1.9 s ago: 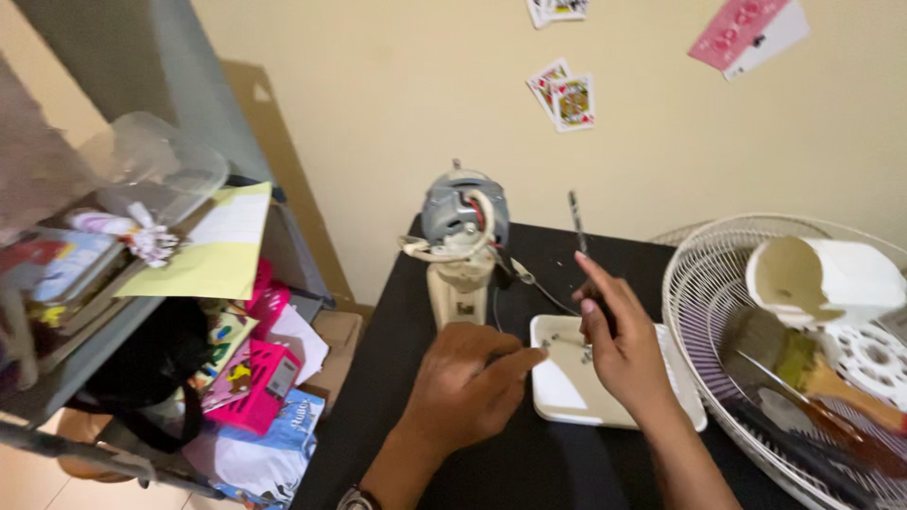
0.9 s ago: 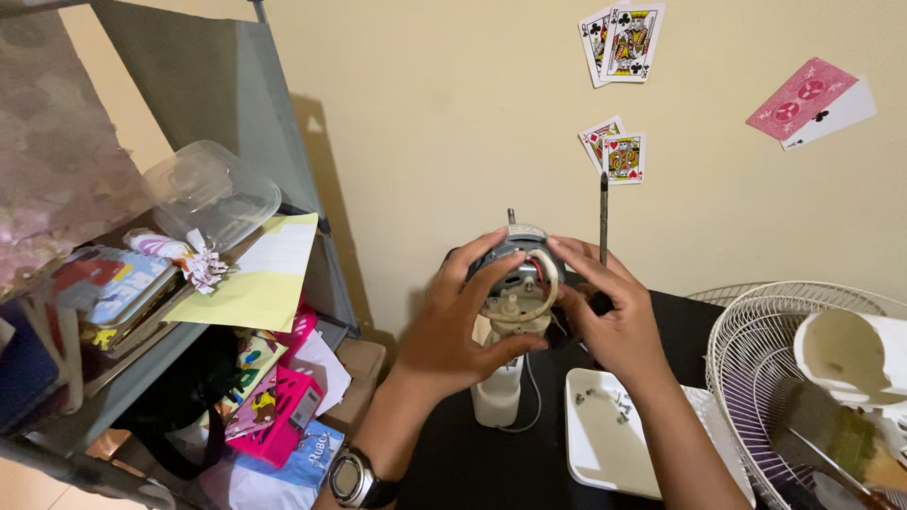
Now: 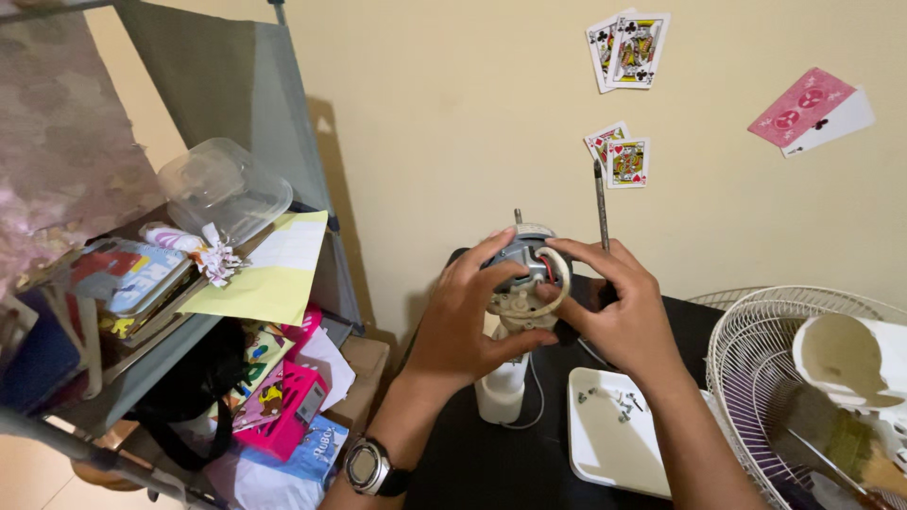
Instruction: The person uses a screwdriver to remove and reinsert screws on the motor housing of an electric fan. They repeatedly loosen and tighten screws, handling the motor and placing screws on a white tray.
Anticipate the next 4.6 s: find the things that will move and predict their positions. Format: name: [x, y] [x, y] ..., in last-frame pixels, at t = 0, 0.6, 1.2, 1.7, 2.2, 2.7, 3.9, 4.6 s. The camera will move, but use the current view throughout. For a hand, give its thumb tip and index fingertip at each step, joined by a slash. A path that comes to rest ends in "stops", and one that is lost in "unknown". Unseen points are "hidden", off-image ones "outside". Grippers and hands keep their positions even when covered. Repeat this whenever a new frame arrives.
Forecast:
screwdriver with black and red handle: [607, 258] [604, 259] [589, 252] [584, 251] [602, 260] [621, 315] [680, 345] [657, 338]
left hand: [555, 341]/[520, 264] [552, 337]/[531, 244] [548, 332]/[526, 242] [549, 302]/[520, 225] [556, 307]/[515, 227] [562, 304]/[521, 235] [577, 308]/[547, 235] [575, 313]/[544, 232]
right hand: [545, 296]/[553, 245] [543, 286]/[552, 242] [541, 279]/[546, 240] [541, 262]/[538, 232] [573, 262]/[564, 214] [618, 323]/[608, 290] [636, 321]/[623, 295] [612, 315]/[605, 293]

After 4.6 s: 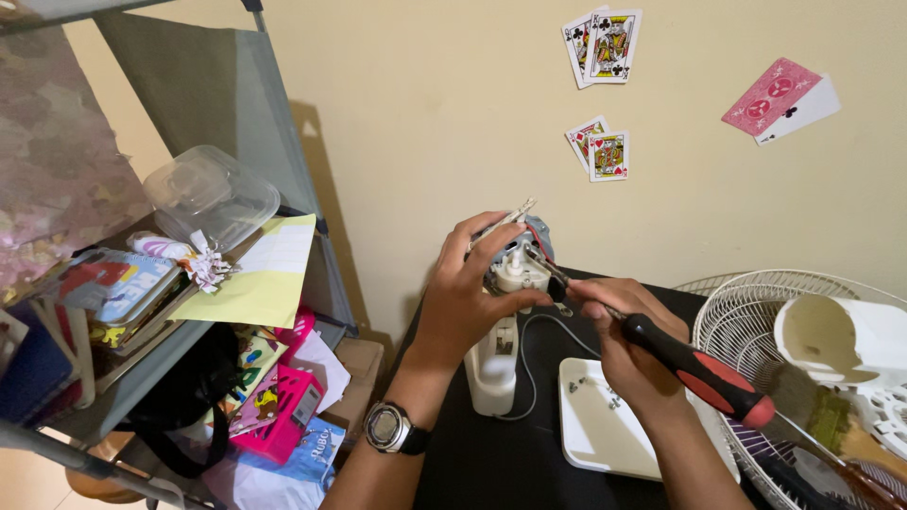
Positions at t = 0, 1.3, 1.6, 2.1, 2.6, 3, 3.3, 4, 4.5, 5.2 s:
screwdriver with black and red handle: [626, 323] [627, 317] [625, 317] [622, 318] [636, 308] [627, 323] [633, 319] [635, 316] [628, 317] [617, 294]
left hand: [550, 302]/[516, 225] [548, 293]/[515, 227] [550, 295]/[515, 227] [551, 294]/[516, 228] [553, 294]/[519, 226] [553, 295]/[521, 230] [549, 296]/[524, 242] stops
right hand: [583, 302]/[577, 282] [584, 297]/[578, 280] [581, 298]/[578, 281] [579, 298]/[576, 281] [594, 288]/[584, 272] [582, 300]/[577, 283] [585, 299]/[580, 281] [588, 297]/[583, 280] [583, 299]/[580, 280] [571, 283]/[574, 267]

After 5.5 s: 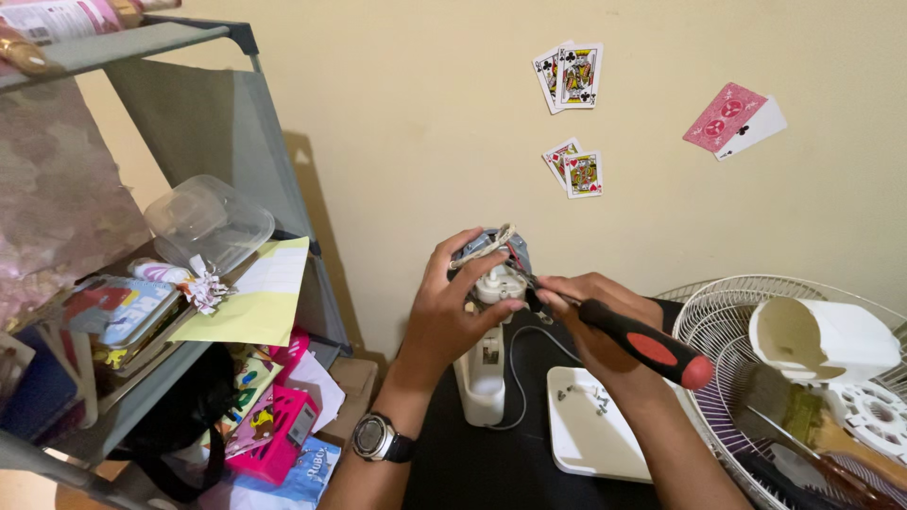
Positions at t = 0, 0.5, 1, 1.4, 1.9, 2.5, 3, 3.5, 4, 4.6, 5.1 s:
screwdriver with black and red handle: [587, 307] [588, 309] [578, 309] [584, 311] [583, 328] [611, 294] [613, 296] [645, 282] [646, 272] [640, 268] [641, 259]
silver fan motor: [490, 264] [497, 263] [492, 264] [497, 263] [500, 263] [496, 267] [499, 265] [505, 263] [499, 260] [489, 253] [485, 245]
left hand: [525, 306]/[503, 254] [526, 304]/[509, 252] [517, 295]/[521, 257] [530, 289]/[526, 257] [533, 287]/[527, 255] [527, 290]/[520, 250] [521, 297]/[513, 247] [522, 300]/[512, 251] [516, 293]/[517, 243] [512, 286]/[512, 242] [503, 287]/[514, 260]
right hand: [541, 298]/[543, 281] [537, 289]/[562, 290] [531, 288]/[571, 312] [534, 289]/[578, 317] [555, 358]/[562, 304] [617, 317]/[668, 292] [629, 328]/[662, 305] [684, 308]/[699, 281] [700, 292]/[703, 276] [683, 269]/[677, 256] [688, 261]/[685, 254]

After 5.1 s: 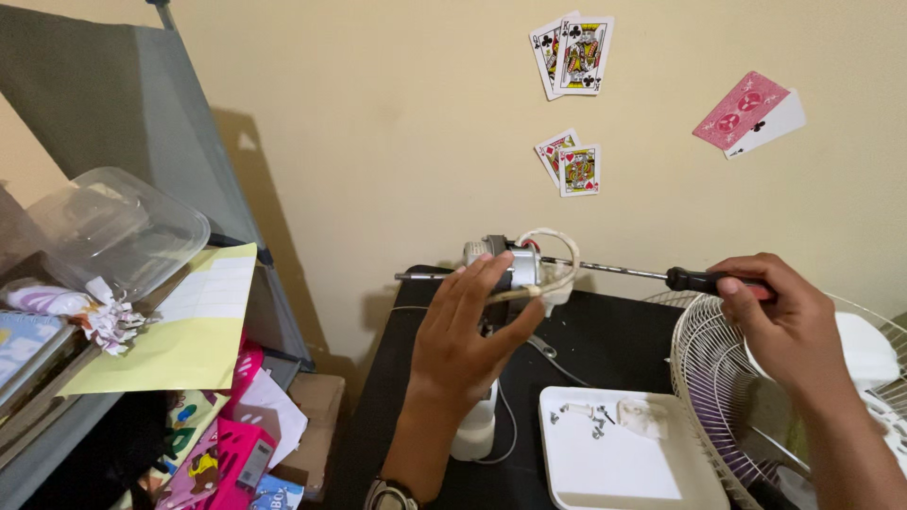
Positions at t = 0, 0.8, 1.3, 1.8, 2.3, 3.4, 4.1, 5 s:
silver fan motor: [499, 271] [506, 275] [502, 274] [501, 271] [510, 276] [512, 281] stops
left hand: [519, 319]/[539, 294] [521, 313]/[519, 285] [515, 314]/[509, 263] [508, 310]/[503, 263] [514, 311]/[515, 260] [513, 322]/[535, 266] [530, 335]/[535, 269] [537, 335]/[535, 269]
right hand: [724, 284]/[718, 275] [702, 293]/[706, 264] [690, 278]/[679, 265] [697, 286]/[696, 272] [701, 278]/[694, 260] [701, 298]/[707, 269] [690, 293]/[688, 276] [683, 301]/[693, 280]

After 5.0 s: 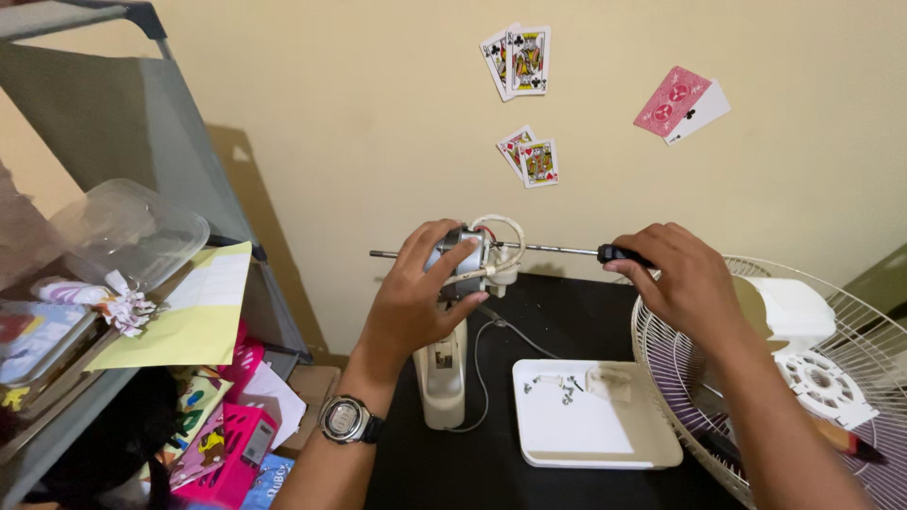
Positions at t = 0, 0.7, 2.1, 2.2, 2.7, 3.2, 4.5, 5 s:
screwdriver with black and red handle: [598, 254] [601, 259] [590, 257] [590, 258] [591, 260] [588, 265] [577, 262] [581, 265]
right hand: [610, 264]/[618, 245] [607, 266]/[614, 252] [594, 268]/[591, 254] [601, 271]/[592, 257] [599, 268]/[591, 256] [588, 275]/[591, 267] [597, 275]/[592, 269] [585, 268]/[605, 273]

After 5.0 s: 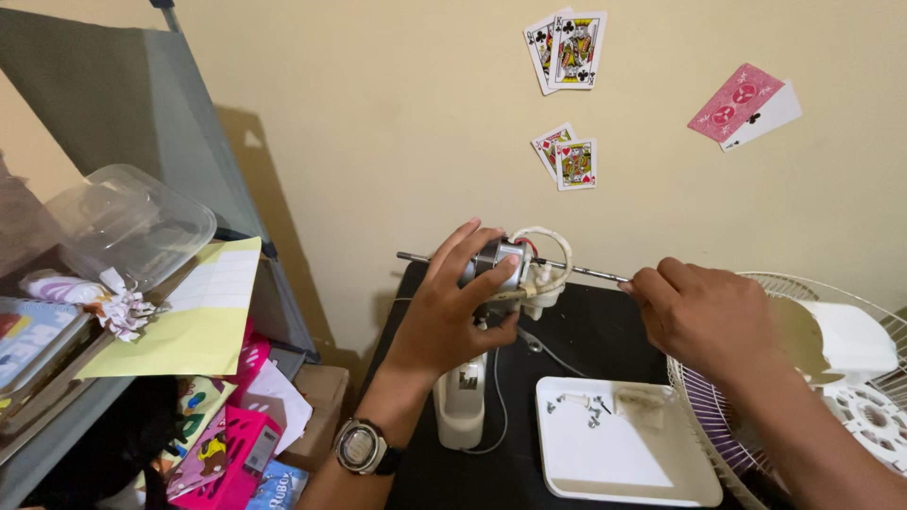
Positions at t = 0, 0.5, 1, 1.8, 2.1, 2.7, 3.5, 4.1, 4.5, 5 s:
screwdriver with black and red handle: [629, 282] [629, 283] [632, 287] [628, 348] [625, 385] [623, 407] [627, 401] [619, 389] [623, 394] [627, 394]
left hand: [514, 313]/[520, 261] [513, 312]/[521, 260] [516, 313]/[523, 258] [518, 329]/[538, 296] [534, 359]/[548, 334] [577, 425]/[583, 411] [545, 391]/[553, 367] [540, 397]/[552, 364] stops
right hand: [634, 286]/[656, 294] [633, 289]/[656, 294] [633, 295]/[654, 299] [628, 356]/[631, 351] [619, 390]/[621, 387] [622, 411]/[630, 410] [585, 413]/[577, 398] [567, 402]/[561, 399] [578, 398]/[575, 390] [572, 402]/[566, 389]

